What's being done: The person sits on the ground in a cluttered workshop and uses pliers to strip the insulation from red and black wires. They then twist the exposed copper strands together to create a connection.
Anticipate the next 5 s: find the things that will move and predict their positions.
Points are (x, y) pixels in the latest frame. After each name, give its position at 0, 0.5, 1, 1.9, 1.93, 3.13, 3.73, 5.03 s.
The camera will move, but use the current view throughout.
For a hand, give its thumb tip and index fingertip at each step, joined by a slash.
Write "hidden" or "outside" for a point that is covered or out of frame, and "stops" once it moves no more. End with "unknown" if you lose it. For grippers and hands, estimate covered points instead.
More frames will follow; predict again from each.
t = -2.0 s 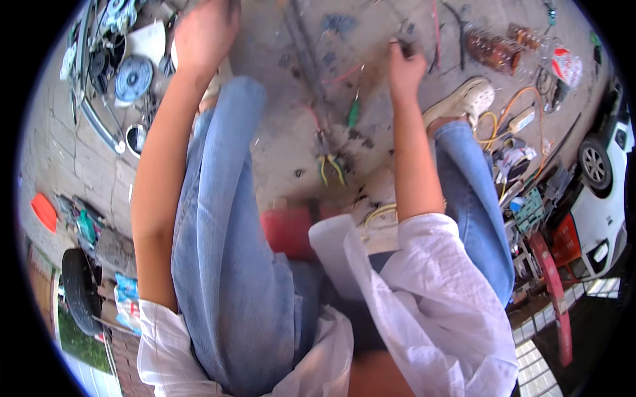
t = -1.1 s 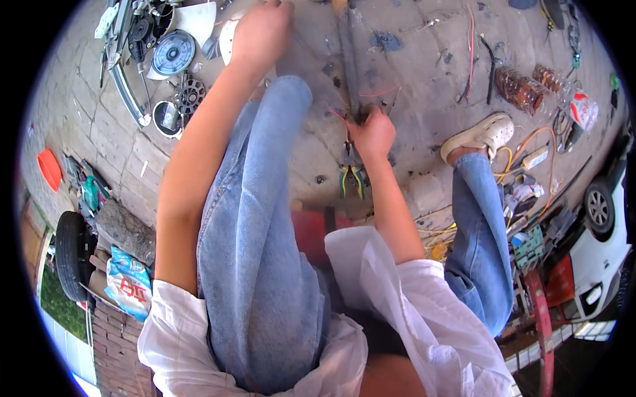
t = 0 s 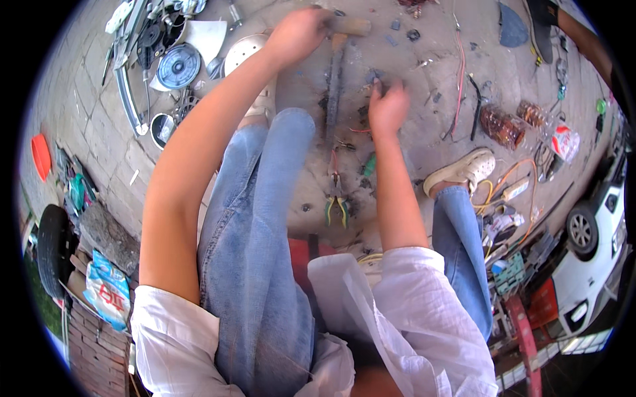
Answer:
small dark cutting pliers: (382, 85) (371, 54) (347, 40) (359, 39) (358, 39) (350, 36) (350, 37) (366, 35)
left hand: (324, 29)/(327, 23) (329, 16)/(336, 10) (332, 14)/(337, 9) (338, 19)/(337, 13) (339, 19)/(337, 13) (335, 18)/(331, 16) (336, 20)/(330, 13) (341, 28)/(335, 22)
right hand: (376, 84)/(388, 85) (364, 52)/(374, 54) (344, 42)/(349, 40) (354, 39)/(358, 33) (353, 39)/(357, 33) (348, 40)/(353, 36) (345, 38)/(352, 30) (359, 31)/(358, 27)

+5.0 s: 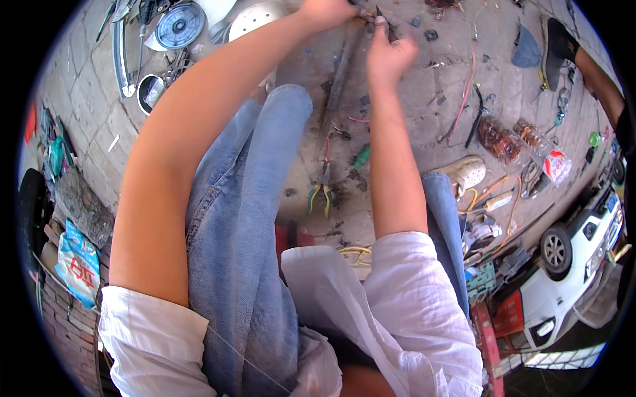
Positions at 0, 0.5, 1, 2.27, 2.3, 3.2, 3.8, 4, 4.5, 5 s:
thin orange wire: hidden hidden hidden hidden hidden hidden (349, 12) (349, 9) outside (370, 14)
small dark cutting pliers: (386, 25) (388, 28) (385, 18) (378, 17) (377, 18) (406, 39) (382, 34) (379, 33) (408, 54) (419, 43)
left hand: (360, 13)/(355, 6) (356, 10)/(351, 2) (356, 8)/(354, 2) (356, 10)/(354, 3) (356, 10)/(355, 3) (358, 13)/(357, 7) (347, 15)/(350, 9) (343, 14)/(348, 9) (329, 2)/(328, 7) (362, 16)/(359, 15)
right hand: (380, 19)/(379, 14) (382, 23)/(387, 17) (388, 16)/(389, 7) (387, 15)/(388, 16) (387, 15)/(389, 16) (405, 38)/(413, 31) (363, 17)/(358, 15) (362, 18)/(367, 21) (386, 47)/(398, 55) (393, 27)/(390, 15)

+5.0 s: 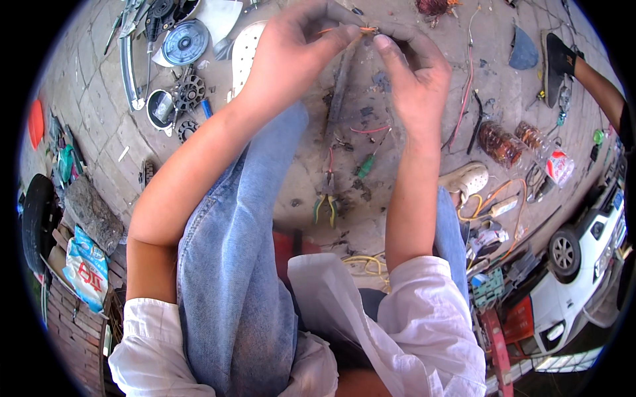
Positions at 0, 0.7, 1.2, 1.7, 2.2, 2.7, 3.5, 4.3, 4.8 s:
long red wire with metal clip: (469, 79) (469, 79) (469, 79) (469, 79) (469, 79) (469, 79) (471, 98) (476, 237) (407, 364)
thin orange wire: (360, 30) outside (496, 18) (456, 45) (429, 83) (429, 83) (429, 83) hidden hidden
small dark cutting pliers: (407, 55) (411, 56) (493, 71) (432, 84) (402, 126) (377, 139) (448, 152) hidden hidden
left hand: (351, 33)/(348, 32) (336, 13)/(334, 3) (299, 16)/(306, 11) (300, 16)/outside (237, 26)/(239, 14) (267, 27)/(267, 19) (339, 98)/(340, 91) unknown
right hand: (381, 41)/(379, 29) (421, 43)/(413, 38) (504, 64)/(499, 60) (443, 77)/(441, 74) (411, 117)/(409, 114) (380, 132)/(376, 129) (446, 142)/(451, 144) (415, 193)/(408, 185) (385, 311)/(379, 296)

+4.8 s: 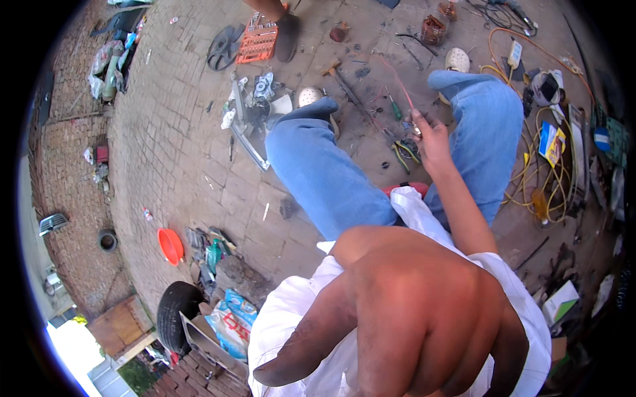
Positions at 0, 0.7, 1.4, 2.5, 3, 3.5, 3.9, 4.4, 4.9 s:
long red wire with metal clip: (399, 81) (398, 76) (366, 95) (357, 117) (358, 139) (394, 97) (421, 106) (407, 125) (406, 115)
left hand: (264, 375)/(381, 389) outside (298, 80)/(317, 71) (281, 85)/(298, 62) (254, 113)/(286, 84) (299, 115)/(326, 95) (396, 114)/(390, 99) (400, 130)/(415, 145) (406, 123)/(413, 129)
right hand: (414, 112)/(409, 114) (436, 124)/(428, 122) (430, 142)/(419, 143) (452, 149)/(445, 154) (449, 153)/(438, 154) (499, 101)/(491, 86) (448, 86)/(437, 81) (441, 90)/(419, 82) (403, 38)/(393, 46)

